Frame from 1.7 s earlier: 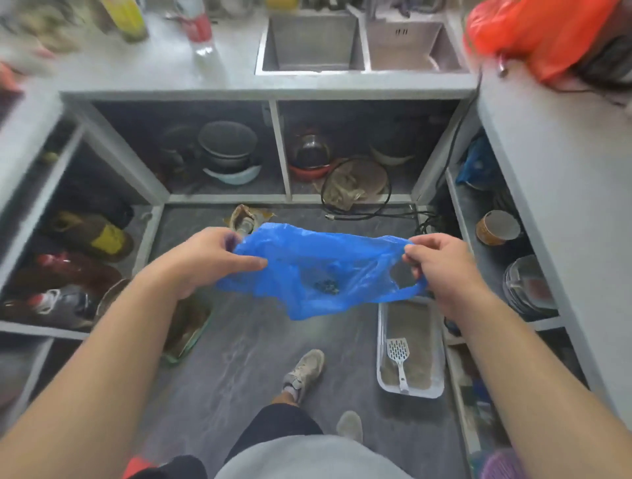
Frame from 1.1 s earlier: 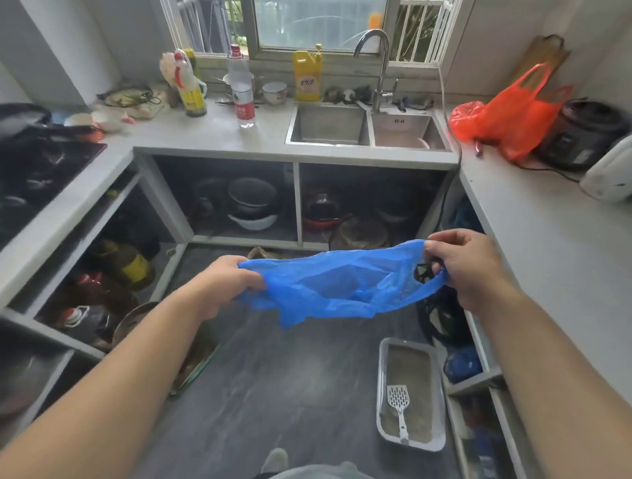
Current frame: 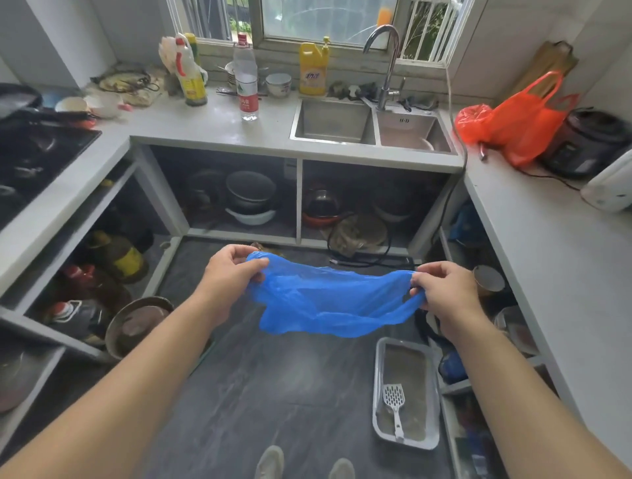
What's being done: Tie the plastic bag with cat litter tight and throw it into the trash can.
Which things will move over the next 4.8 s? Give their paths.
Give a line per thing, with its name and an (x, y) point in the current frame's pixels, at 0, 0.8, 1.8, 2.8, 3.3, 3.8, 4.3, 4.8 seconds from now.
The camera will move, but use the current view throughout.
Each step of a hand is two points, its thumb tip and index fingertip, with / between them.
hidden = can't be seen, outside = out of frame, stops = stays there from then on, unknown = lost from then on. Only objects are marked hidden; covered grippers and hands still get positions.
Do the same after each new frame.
blue plastic bag: (331, 298) (320, 293) (326, 296) (318, 281) (332, 286) (353, 275) (328, 277) (310, 265)
left hand: (266, 261)/(257, 255) (246, 212)/(242, 206) (260, 251)/(255, 221) (264, 139)/(271, 156) (384, 210)/(403, 169) (383, 174)/(395, 197) (364, 174)/(374, 201) (344, 207)/(349, 193)
right hand: (418, 278)/(418, 270) (420, 249)/(420, 243) (411, 252)/(415, 247) (429, 227)/(434, 205) (394, 165)/(382, 139) (394, 176)/(385, 159) (387, 182)/(385, 188) (346, 221)/(361, 194)

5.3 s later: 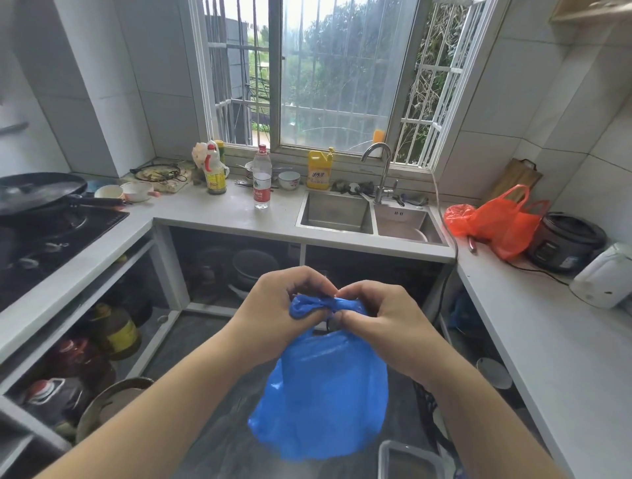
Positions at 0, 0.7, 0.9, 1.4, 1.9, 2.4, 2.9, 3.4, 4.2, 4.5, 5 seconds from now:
blue plastic bag: (321, 393) (310, 377) (316, 373) (318, 389) (320, 401) (335, 401) (333, 395) (329, 373) (341, 429) (346, 452) (346, 466)
left hand: (329, 313)/(334, 296) (327, 306)/(337, 290) (313, 311)/(327, 304) (297, 346)/(309, 348) (306, 325)/(305, 343) (311, 337)/(300, 341) (301, 340)/(300, 348) (288, 361)/(290, 364) (342, 369)/(335, 377) (352, 379)/(359, 385) (359, 412)/(341, 413)
right hand: (334, 314)/(332, 304) (347, 301)/(344, 311) (357, 313)/(353, 322) (385, 348)/(379, 354) (354, 343)/(352, 354) (363, 337)/(362, 348) (386, 342)/(383, 349) (414, 360)/(410, 364) (354, 383)/(353, 381) (361, 383)/(357, 364) (396, 360)/(394, 369)

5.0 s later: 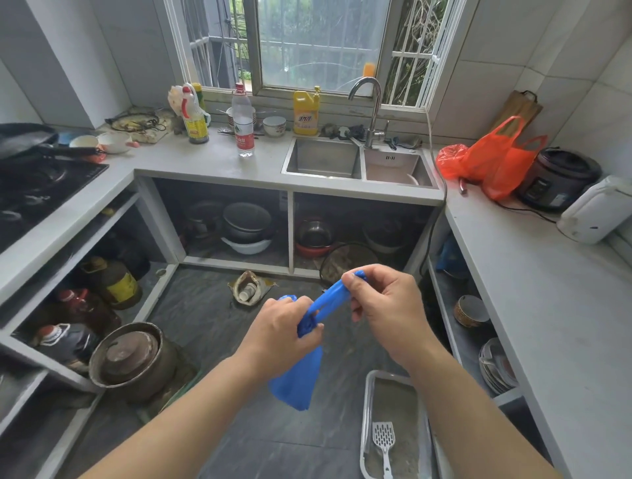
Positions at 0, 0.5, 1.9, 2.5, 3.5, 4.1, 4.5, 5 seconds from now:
blue plastic bag: (299, 367) (313, 325) (159, 337) (68, 383) outside outside outside outside
left hand: (318, 327)/(300, 327) (341, 328)/(324, 316) (148, 315)/(162, 313) (40, 323)/(82, 339) outside outside outside outside
right hand: (348, 274)/(345, 283) (357, 270)/(357, 277) (149, 289)/(144, 276) (42, 281)/(26, 278) outside outside outside outside

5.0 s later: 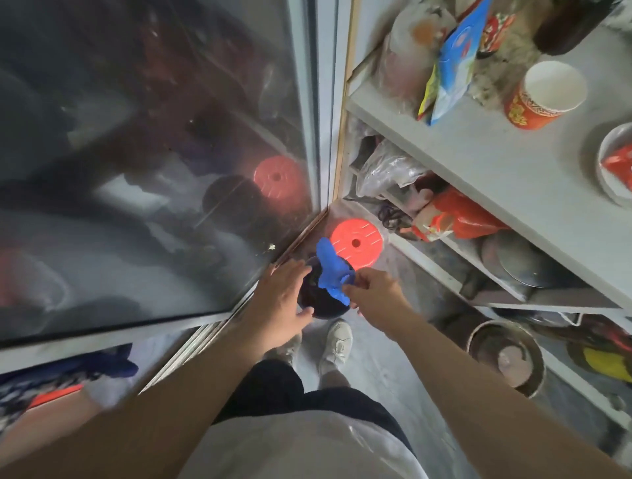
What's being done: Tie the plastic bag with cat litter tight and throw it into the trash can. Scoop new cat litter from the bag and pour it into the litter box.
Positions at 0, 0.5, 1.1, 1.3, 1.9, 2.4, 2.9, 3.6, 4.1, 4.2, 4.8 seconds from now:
blue plastic bag: (334, 272) (338, 282) (329, 283) (331, 287) (326, 285) (326, 285) hidden hidden hidden hidden hidden
left hand: (309, 312)/(306, 271) (297, 314)/(299, 287) (294, 311)/(296, 303) (296, 310)/(297, 303) (299, 310)/(300, 303) (301, 320)/(305, 310) (366, 360)/(381, 339) outside outside outside outside
right hand: (348, 290)/(356, 296) (345, 292)/(345, 293) (333, 296)/(331, 298) (336, 303)/(332, 301) (333, 307)/(331, 303) (347, 319)/(345, 316) (411, 391)/(422, 375) outside outside outside outside

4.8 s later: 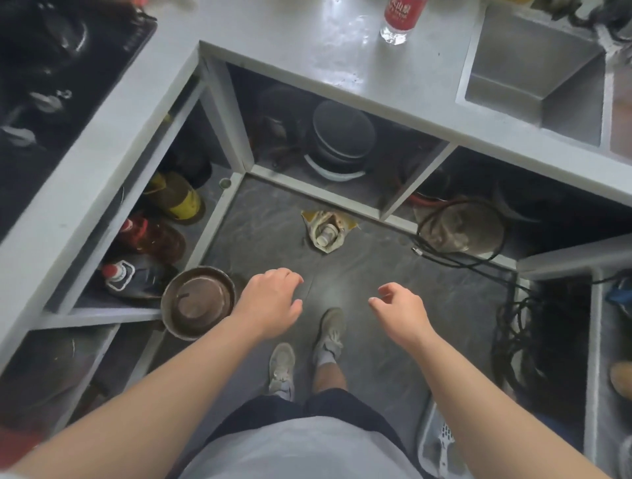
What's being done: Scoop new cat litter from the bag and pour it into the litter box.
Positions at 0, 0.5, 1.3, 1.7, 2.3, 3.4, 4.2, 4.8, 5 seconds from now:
left hand: (299, 298)/(299, 279) (313, 234)/(312, 225) (309, 233)/(313, 228) (315, 231)/(318, 222) stops
right hand: (375, 298)/(379, 290) (351, 234)/(355, 234) (323, 231)/(330, 231) (322, 230)/(333, 226) (325, 233)/(330, 228) (319, 231)/(330, 229) (319, 228)/(330, 216) (324, 231)/(330, 227) (323, 235)/(326, 232)

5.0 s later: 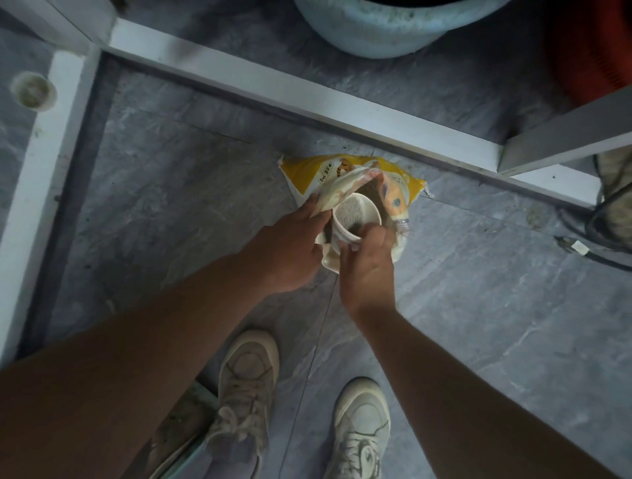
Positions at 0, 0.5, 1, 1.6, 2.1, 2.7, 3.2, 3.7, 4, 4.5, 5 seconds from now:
white paper cup: (354, 220) (376, 251) (558, 420) outside outside outside outside outside outside outside outside
left hand: (320, 242)/(331, 202) (354, 288)/(350, 217) outside/(568, 399) outside outside outside outside outside outside outside outside
right hand: (348, 242)/(357, 233) (362, 278)/(385, 264) (506, 473)/(588, 390) outside outside outside outside outside outside outside outside

